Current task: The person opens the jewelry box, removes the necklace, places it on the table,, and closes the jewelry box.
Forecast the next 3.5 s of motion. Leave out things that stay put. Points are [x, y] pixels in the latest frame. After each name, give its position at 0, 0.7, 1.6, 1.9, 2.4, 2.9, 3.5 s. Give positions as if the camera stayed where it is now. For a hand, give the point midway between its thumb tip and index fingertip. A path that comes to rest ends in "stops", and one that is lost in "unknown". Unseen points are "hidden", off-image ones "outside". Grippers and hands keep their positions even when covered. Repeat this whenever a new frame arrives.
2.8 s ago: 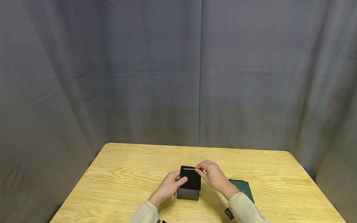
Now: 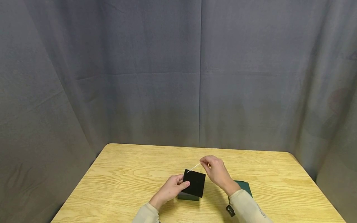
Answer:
thin silver chain necklace: [196, 166] [200, 162] [205, 160] [206, 159] [208, 158] [208, 159] [210, 161]
right hand: [200, 160] [205, 154] [213, 149] [216, 148] [221, 147] [225, 146] [230, 146]

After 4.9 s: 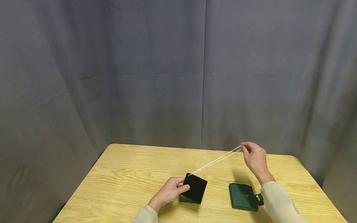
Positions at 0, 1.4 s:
thin silver chain necklace: [218, 160] [252, 151]
right hand: [239, 144] [248, 141]

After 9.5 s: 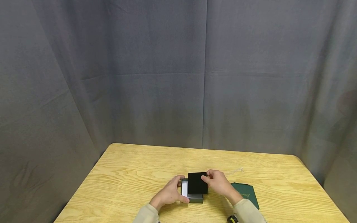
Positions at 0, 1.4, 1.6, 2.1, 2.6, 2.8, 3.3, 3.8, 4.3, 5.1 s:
black foam jewelry insert: [198, 183] [193, 187] stops
right hand: [203, 175] [195, 175] [195, 175] [195, 177] [195, 180] [195, 180] [195, 180] [195, 181] stops

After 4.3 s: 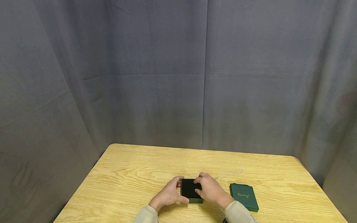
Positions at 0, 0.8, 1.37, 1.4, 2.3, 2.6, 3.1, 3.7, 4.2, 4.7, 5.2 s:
right hand: [194, 182] [194, 183] [193, 185] [193, 185] [192, 187] [192, 187] [193, 184] [203, 180] [214, 180] [225, 181] [234, 184]

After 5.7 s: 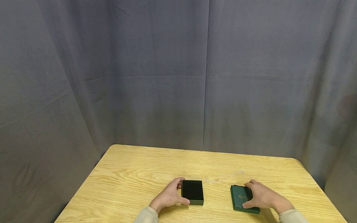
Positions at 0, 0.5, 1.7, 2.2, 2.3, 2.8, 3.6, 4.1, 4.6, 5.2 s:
green jewelry box lid with gold lettering: [244, 199] [244, 199] [240, 196] [236, 192] [235, 192] [229, 189] [219, 185] [213, 185] [208, 186] [203, 187]
right hand: [240, 190] [243, 193] [240, 193] [236, 189] [235, 188] [230, 185] [220, 181] [215, 181] [211, 180] [206, 182]

